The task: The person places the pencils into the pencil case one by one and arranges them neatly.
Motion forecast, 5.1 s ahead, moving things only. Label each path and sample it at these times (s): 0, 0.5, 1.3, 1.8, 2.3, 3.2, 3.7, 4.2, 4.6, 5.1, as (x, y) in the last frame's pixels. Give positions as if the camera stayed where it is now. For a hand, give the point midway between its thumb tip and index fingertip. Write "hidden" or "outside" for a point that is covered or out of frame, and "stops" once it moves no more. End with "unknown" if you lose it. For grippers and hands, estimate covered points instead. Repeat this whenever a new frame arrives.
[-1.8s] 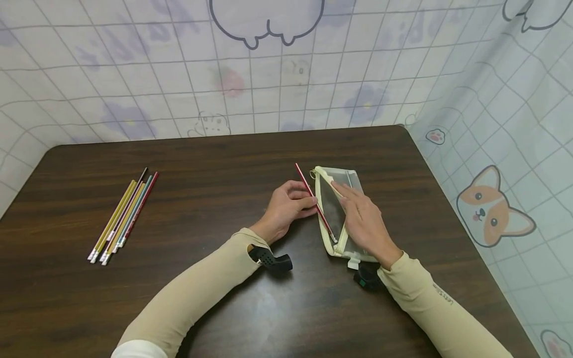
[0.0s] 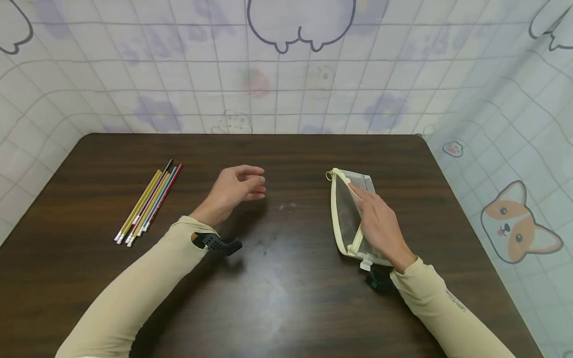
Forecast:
left hand: (264, 177) (221, 172) (154, 171) (151, 181) (142, 183) (140, 188) (148, 191) (149, 193) stops

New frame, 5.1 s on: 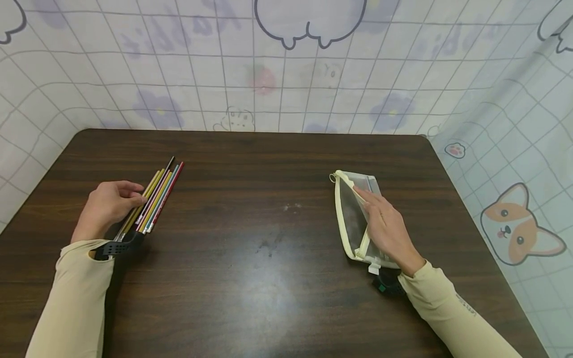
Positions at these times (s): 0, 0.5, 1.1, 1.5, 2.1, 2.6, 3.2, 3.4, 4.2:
yellow pencil: (140, 204) (139, 204) (133, 202) (134, 198) (136, 197) (157, 196) (189, 191) (201, 190) (256, 197)
left hand: (149, 195) (148, 195) (145, 190) (142, 189) (144, 187) (163, 182) (193, 178) (204, 178) (255, 185)

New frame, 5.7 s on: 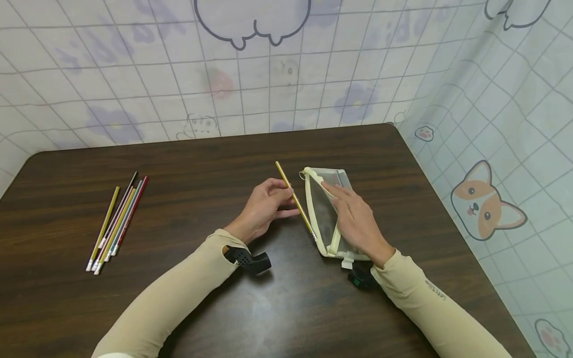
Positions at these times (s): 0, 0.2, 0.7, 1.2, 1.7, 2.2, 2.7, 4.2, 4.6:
yellow pencil: (296, 202) (303, 204) (314, 209) (323, 210) hidden hidden hidden hidden hidden
left hand: (291, 189) (298, 191) (312, 198) (320, 202) (299, 198) (251, 195) (201, 189) (106, 194) (102, 199)

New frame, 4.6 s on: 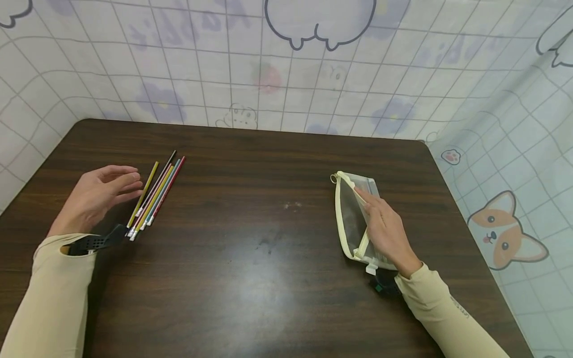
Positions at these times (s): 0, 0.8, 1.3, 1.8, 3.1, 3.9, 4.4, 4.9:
yellow pencil: (141, 197) (141, 197) (141, 197) (136, 196) (217, 192) (276, 195) (306, 202) (334, 209)
left hand: (147, 175) (147, 189) (147, 193) (145, 191) (220, 183) (273, 187) (301, 194) (330, 200)

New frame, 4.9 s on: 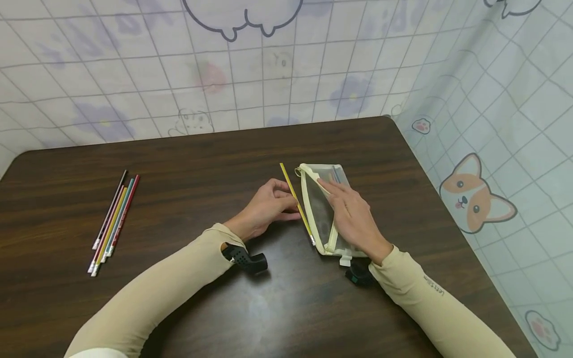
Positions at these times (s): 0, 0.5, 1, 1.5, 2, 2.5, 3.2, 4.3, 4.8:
yellow pencil: (298, 204) (315, 207) hidden hidden hidden hidden hidden hidden hidden
left hand: (293, 195) (311, 203) (290, 196) (205, 187) (160, 188) (118, 193) (99, 202) (108, 220) (110, 222)

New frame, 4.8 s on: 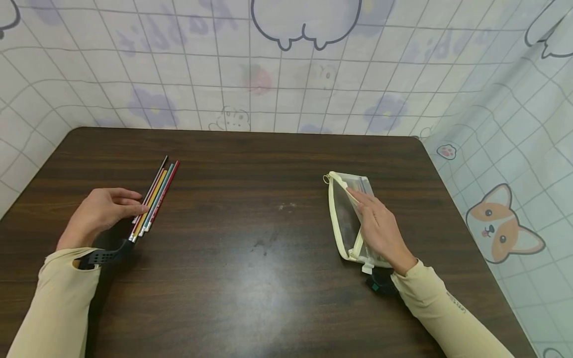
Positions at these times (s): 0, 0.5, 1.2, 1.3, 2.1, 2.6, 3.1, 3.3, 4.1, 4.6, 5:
black-and-white striped pencil: (150, 189) (149, 188) (138, 180) (138, 179) (160, 165) (184, 172) (199, 173) (204, 173) (244, 175) (273, 177) (298, 189)
left hand: (151, 204) (148, 203) (139, 195) (140, 194) (166, 185) (188, 189) (205, 189) (210, 189) (246, 190) (274, 193) (299, 204)

